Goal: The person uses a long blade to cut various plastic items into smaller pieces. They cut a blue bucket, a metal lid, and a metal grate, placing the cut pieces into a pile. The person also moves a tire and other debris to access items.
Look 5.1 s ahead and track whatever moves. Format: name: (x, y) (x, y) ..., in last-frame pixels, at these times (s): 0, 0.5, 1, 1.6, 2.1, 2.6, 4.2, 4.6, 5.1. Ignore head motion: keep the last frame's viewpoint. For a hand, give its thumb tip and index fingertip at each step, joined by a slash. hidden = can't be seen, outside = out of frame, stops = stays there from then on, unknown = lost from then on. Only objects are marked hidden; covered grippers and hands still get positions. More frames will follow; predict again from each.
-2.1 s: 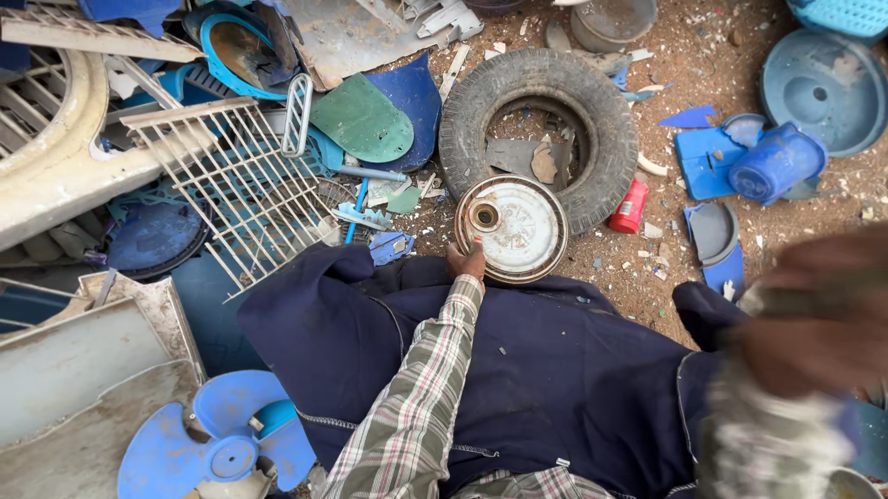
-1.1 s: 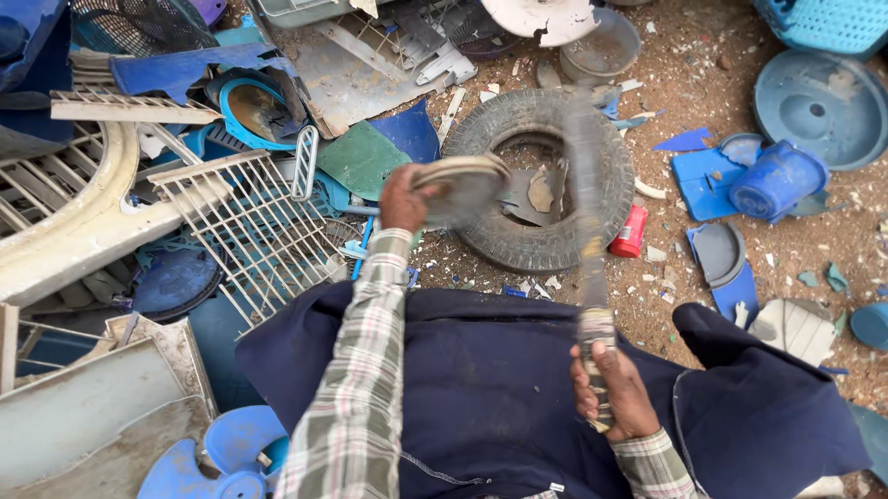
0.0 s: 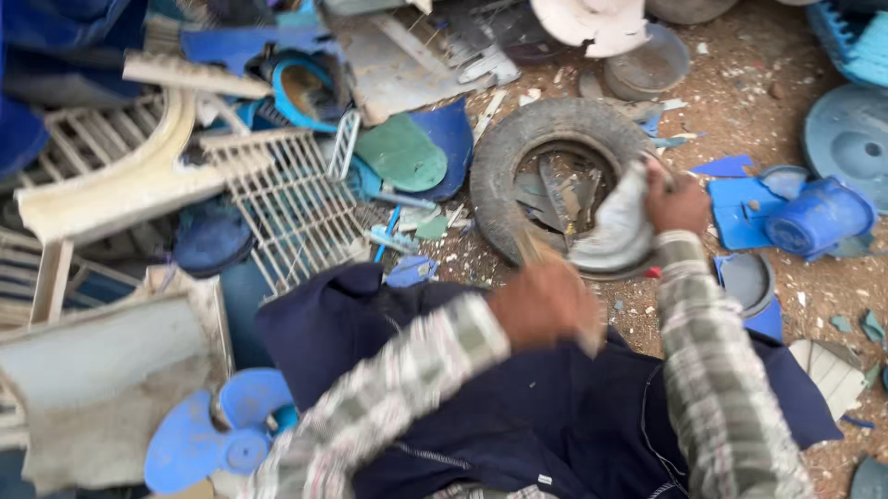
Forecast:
long machete: (552, 194) (552, 194) (563, 217) (573, 243) (532, 281) (555, 276) (557, 265) (653, 244) (602, 185)
round rusty white lid: (590, 256) (616, 280) (518, 265) (524, 278) (524, 278) (526, 280) (527, 282) (536, 272) (124, 36)
left hand: (576, 313)/(581, 302) (532, 335)/(552, 325) (493, 291)/(507, 282) (502, 315)/(515, 304) (500, 314)/(513, 301) (495, 313)/(509, 301) (491, 313)/(511, 305) (502, 243)/(495, 237) (110, 117)/(104, 108)
right hand: (647, 163)/(675, 185) (754, 187)/(750, 216) (582, 266)/(615, 273) (567, 349)/(578, 334) (537, 344)/(551, 348) (564, 335)/(554, 353) (567, 343)/(565, 367) (626, 334)/(608, 348) (583, 285)/(573, 293)

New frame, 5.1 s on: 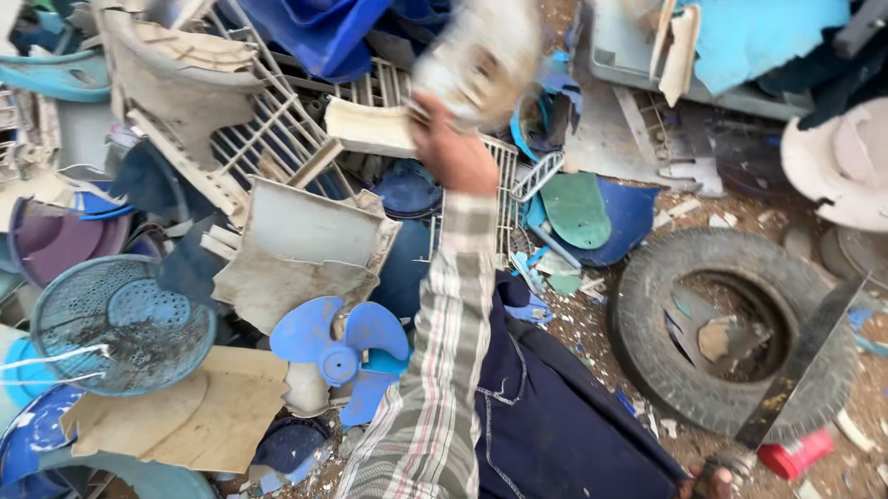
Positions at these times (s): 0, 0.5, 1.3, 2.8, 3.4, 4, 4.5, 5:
long machete: (798, 367) (732, 375) (803, 335) (758, 418) (715, 350) outside (652, 381) (863, 395)
stained cream plastic sheet: hidden hidden hidden (712, 267) (714, 319) (706, 322) (647, 304) (675, 311)
left hand: (437, 105)/(429, 96) (623, 202)/(629, 193) (652, 175)/(659, 169) (653, 275)/(652, 270) (656, 326)/(655, 317) (634, 332)/(641, 325) (631, 317)/(620, 311) (647, 308)/(642, 301)
right hand: (711, 453)/(691, 453) (713, 476)/(730, 470) (881, 391)/(887, 368) outside (661, 462)/(679, 463) outside/(764, 480) (615, 435)/(611, 456) outside

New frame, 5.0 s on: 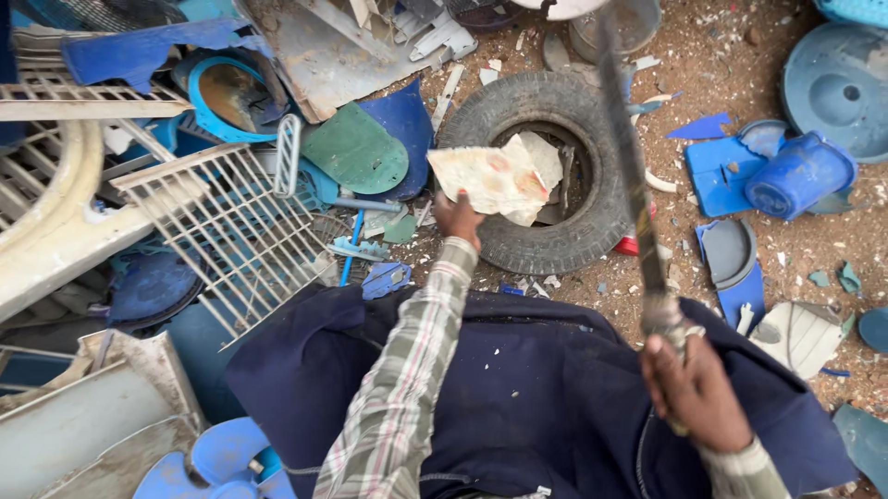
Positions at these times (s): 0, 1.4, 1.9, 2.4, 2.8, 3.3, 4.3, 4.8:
long machete: (633, 180) (706, 126) (698, 116) (678, 91) (638, 92) (623, 108) hidden hidden
stained cream plastic sheet: (486, 177) (526, 186) (514, 196) (517, 198) outside outside hidden hidden
green rounded plastic piece: (355, 150) (355, 150) (355, 150) (355, 150) (355, 150) (345, 129) (415, 190) hidden
left hand: (463, 193)/(456, 188) (525, 167)/(504, 155) (506, 174)/(500, 178) (503, 192)/(485, 179) (118, 85)/(106, 84) (359, 152)/(357, 154) (320, 175)/(312, 154) outside
right hand: (652, 339)/(651, 365) (697, 282)/(695, 288) (683, 270)/(681, 278) (671, 251)/(669, 262) (646, 238)/(650, 253) (644, 245)/(647, 260) unknown

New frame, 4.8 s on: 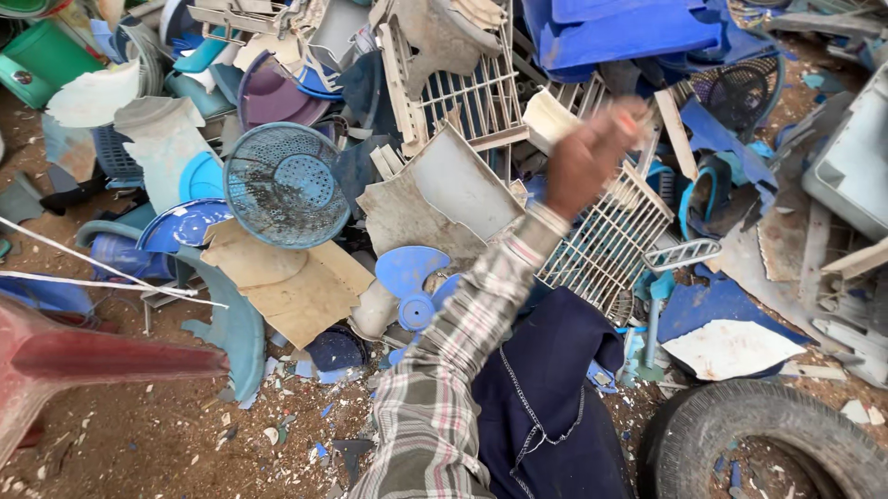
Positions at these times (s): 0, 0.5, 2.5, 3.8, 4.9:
gray ribbed plastic panel: hidden hidden hidden (787, 411) (876, 437)
left hand: (625, 129)/(627, 108) (832, 455)/(816, 447) outside (676, 428)/(669, 391) (716, 438)/(724, 413)

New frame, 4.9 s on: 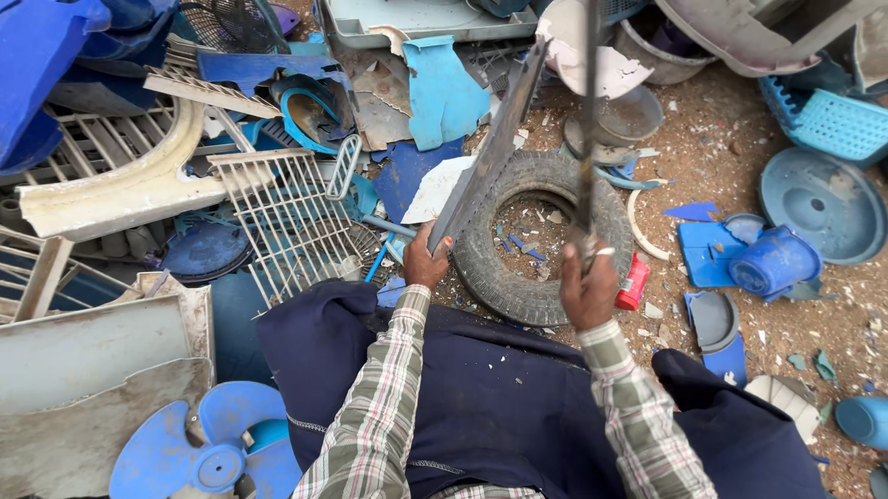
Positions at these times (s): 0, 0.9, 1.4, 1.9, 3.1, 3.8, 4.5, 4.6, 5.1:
long machete: (588, 132) (505, 233) (503, 227) (521, 259) (521, 267) (513, 244) (526, 229) (573, 219) (536, 225)
gray ribbed plastic panel: (488, 150) (535, 154) (534, 154) (541, 174) (535, 201) (515, 220) (512, 225) stops
left hand: (449, 240)/(438, 221) (471, 248)/(448, 243) (467, 243)/(452, 247) (473, 252)/(460, 243) (434, 273)/(445, 247) (423, 277)/(438, 251) (416, 274)/(426, 248) stops
right hand: (567, 247)/(577, 247) (501, 287)/(498, 305) (502, 285)/(507, 304) (514, 288)/(515, 304) (518, 298)/(516, 306) (548, 304)/(557, 320) (554, 302)/(565, 320) (581, 285)/(580, 297) (560, 306)/(574, 325)

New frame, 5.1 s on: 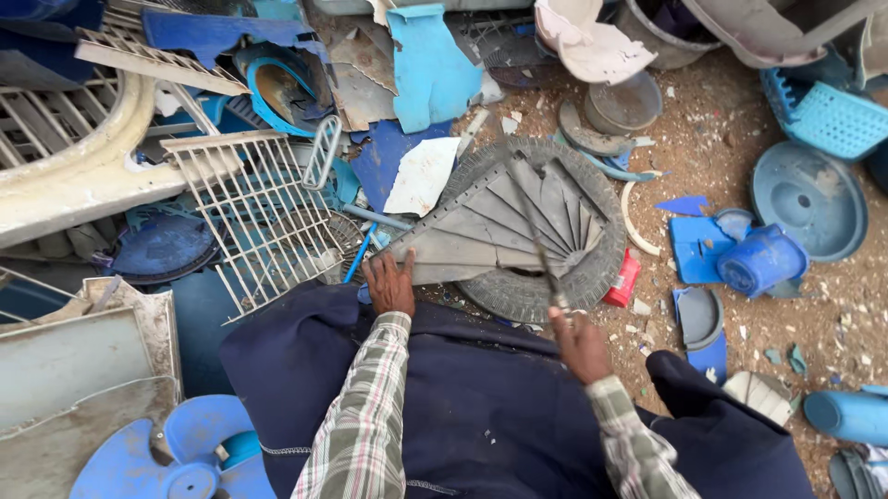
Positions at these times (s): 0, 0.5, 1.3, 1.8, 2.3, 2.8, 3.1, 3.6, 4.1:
long machete: (533, 226) (582, 208) (690, 169) (669, 172) (680, 169) (698, 137) (619, 231) (558, 107) (562, 88)
gray ribbed plastic panel: (499, 222) (481, 209) (526, 207) (531, 213) (533, 217) outside hidden hidden hidden
left hand: (400, 267)/(409, 246) (379, 242)/(385, 215) (499, 236)/(473, 219) (510, 225)/(448, 221) (514, 225)/(465, 221) (129, 59)/(69, 33) (365, 84)/(365, 67) (381, 101)/(378, 89) (410, 40)/(381, 42)
right hand: (555, 313)/(568, 331) (546, 269)/(549, 253) (683, 274)/(678, 298) (670, 273)/(672, 300) (674, 269)/(660, 295) (665, 260)/(651, 274) (623, 270)/(627, 250) (594, 107)/(609, 101) (592, 62)/(591, 64)

